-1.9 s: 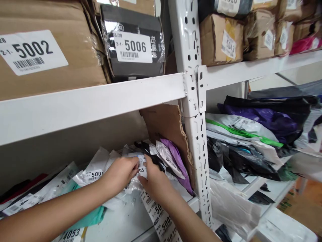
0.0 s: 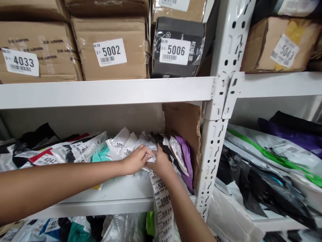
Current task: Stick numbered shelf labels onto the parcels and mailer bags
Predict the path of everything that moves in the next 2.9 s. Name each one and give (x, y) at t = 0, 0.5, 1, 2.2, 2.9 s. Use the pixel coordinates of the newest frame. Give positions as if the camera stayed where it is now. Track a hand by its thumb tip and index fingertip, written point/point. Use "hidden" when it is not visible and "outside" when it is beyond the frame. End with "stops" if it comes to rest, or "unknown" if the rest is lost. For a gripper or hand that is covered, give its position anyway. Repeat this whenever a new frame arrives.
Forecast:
strip of numbered labels: (164, 205) (163, 204) (158, 198) (162, 210) (153, 195)
number label 5005: hidden (149, 159) (142, 150) (149, 165) (150, 161)
clear mailer bag with blue-marked waybill: (147, 147) (149, 148) (149, 152) stops
left hand: (147, 155)/(150, 157) (146, 160)/(143, 161) (146, 148)/(143, 148) (140, 164)/(144, 164) (155, 191)/(151, 196)
right hand: (146, 165)/(153, 148) (148, 164)/(153, 147) (159, 151)/(161, 145) (153, 171)/(151, 159) (160, 167)/(158, 164)

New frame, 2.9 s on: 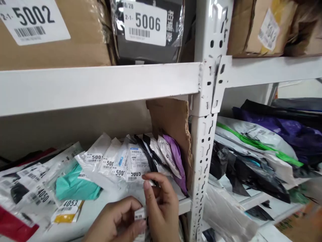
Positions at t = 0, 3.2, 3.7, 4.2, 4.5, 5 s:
strip of numbered labels: (141, 222) (152, 215) (150, 214) (131, 195) (131, 202) (131, 218)
clear mailer bag with blue-marked waybill: (136, 161) (136, 161) (135, 170) (123, 146) stops
black mailer bag with white waybill: (146, 151) (146, 151) (149, 164) (133, 147) (132, 145) (139, 170)
left hand: (143, 216)/(139, 220) (140, 192)/(144, 176) (137, 161)/(147, 157) (134, 157)/(139, 167) (142, 164)/(138, 167) (140, 158)/(148, 148)
right hand: (148, 181)/(145, 176) (155, 202)/(154, 202) (154, 204)/(151, 197) (138, 170)/(136, 177) (141, 166)/(143, 182) (136, 207)/(146, 211)

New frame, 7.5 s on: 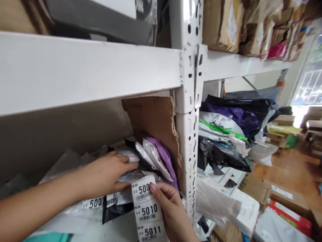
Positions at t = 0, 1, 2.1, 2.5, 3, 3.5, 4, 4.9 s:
strip of numbered labels: (148, 212) (136, 227) outside (153, 240) (148, 228) (157, 236) outside (156, 238)
pale grey mailer bag: (128, 165) (121, 163) (138, 191) (138, 191) (138, 191) (138, 191) hidden hidden
small black mailer bag: (140, 156) (140, 156) (143, 160) (147, 161) (139, 164) (136, 162) (134, 164) (119, 160)
white mailer bag: (145, 155) (145, 155) (145, 155) (145, 155) (145, 155) (145, 155) (145, 155) (140, 165)
left hand: (131, 181)/(135, 171) (134, 180)/(126, 186) (137, 174)/(140, 167) (138, 175)/(136, 181) (134, 173)/(133, 183) (141, 177)/(129, 178) (135, 176)/(135, 180) (130, 199)/(139, 203)
right hand: (151, 185)/(147, 193) (131, 193)/(135, 202) (153, 223)/(149, 209) (146, 214)/(152, 209) (138, 189)/(135, 190) (139, 174)/(145, 187) (138, 222)/(139, 216) (147, 200)/(145, 196)

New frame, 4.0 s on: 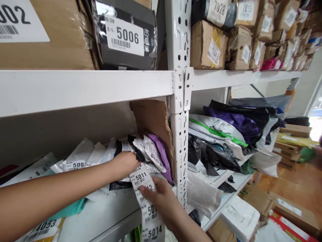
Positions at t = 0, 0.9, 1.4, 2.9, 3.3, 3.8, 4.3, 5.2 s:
strip of numbered labels: (149, 205) (149, 201) (144, 199) (147, 193) (140, 190) (148, 186) (157, 191) (148, 183)
small black mailer bag: (137, 153) (126, 145) (124, 143) (124, 143) hidden hidden hidden hidden
white mailer bag: (141, 147) (141, 151) (139, 148) (137, 151) (134, 147) (133, 148) (138, 165) (138, 165)
white mailer bag with black logo: (153, 153) (153, 153) (153, 153) (153, 153) (153, 153) (153, 153) (152, 157) (149, 148)
left hand: (136, 163)/(136, 167) (132, 176)/(138, 180) (140, 159)/(138, 164) (132, 168)/(138, 170) (143, 160)/(136, 162) (139, 159)/(142, 161) (145, 159)/(148, 160) (153, 150)/(144, 160)
right hand: (137, 186)/(137, 187) (145, 176)/(143, 174) (138, 167)/(140, 173) (148, 172)/(149, 179) (143, 163)/(142, 171) (147, 170)/(148, 182) (158, 191)/(154, 184) (156, 161)/(151, 169)

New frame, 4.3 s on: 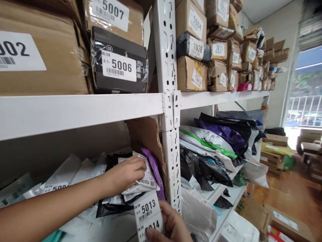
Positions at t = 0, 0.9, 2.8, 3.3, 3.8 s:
strip of numbered labels: (148, 216) (140, 207) hidden hidden (145, 205)
white mailer bag with black logo: (145, 175) (142, 166) hidden (133, 183) (133, 183)
purple mailer bag: (155, 170) (155, 170) hidden (148, 176) (150, 169)
left hand: (137, 177)/(140, 178) (146, 167)/(136, 178) unknown
right hand: (150, 217)/(146, 207) (148, 181)/(143, 188) unknown

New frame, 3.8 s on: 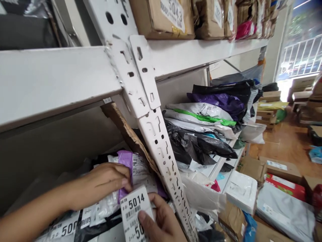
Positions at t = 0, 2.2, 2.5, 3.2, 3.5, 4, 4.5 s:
strip of numbered labels: (137, 216) hidden outside outside outside outside outside
purple mailer bag: (132, 175) (147, 168) stops
left hand: (131, 179)/(132, 200) outside outside outside outside outside outside

